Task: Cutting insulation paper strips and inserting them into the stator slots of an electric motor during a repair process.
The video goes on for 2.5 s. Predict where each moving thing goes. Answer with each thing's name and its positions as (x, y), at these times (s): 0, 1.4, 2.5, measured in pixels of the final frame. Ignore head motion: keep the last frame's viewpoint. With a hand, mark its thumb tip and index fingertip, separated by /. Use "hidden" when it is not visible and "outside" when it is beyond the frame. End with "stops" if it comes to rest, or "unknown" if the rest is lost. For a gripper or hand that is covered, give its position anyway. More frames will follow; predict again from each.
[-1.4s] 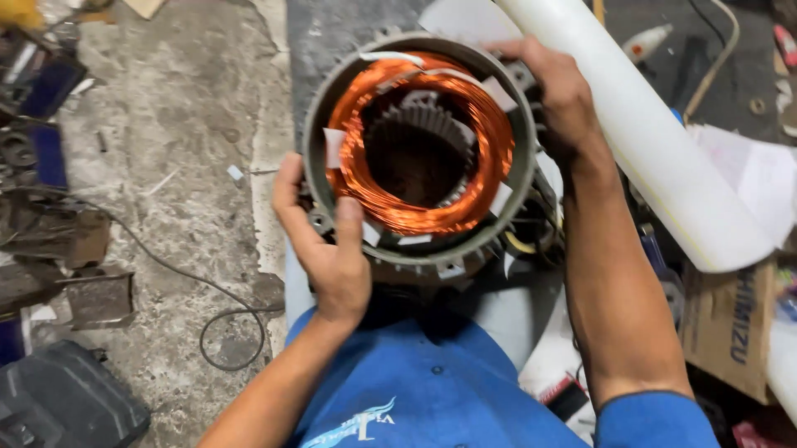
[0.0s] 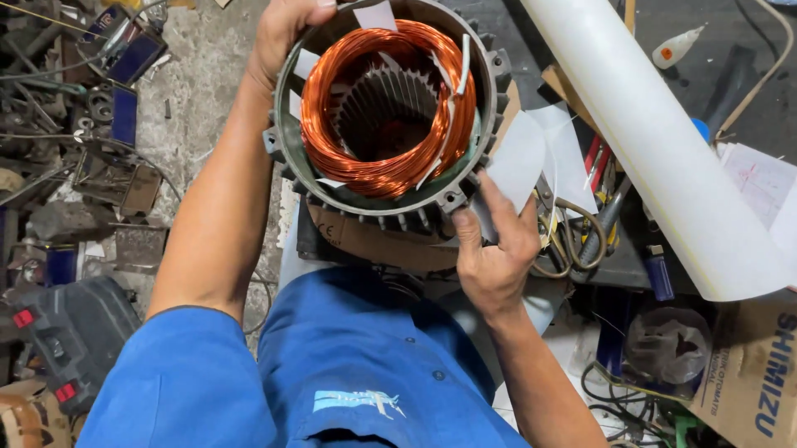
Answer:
electric motor stator with copper windings: (386, 115) (394, 119) (361, 119)
rounded piece of white insulation paper: (514, 164) (449, 172) (497, 44)
left hand: (331, 6)/(332, 12) (327, 16)/outside (268, 54)/(290, 13)
right hand: (460, 211)/(485, 177) (472, 176)/(440, 180) (437, 91)/(484, 49)

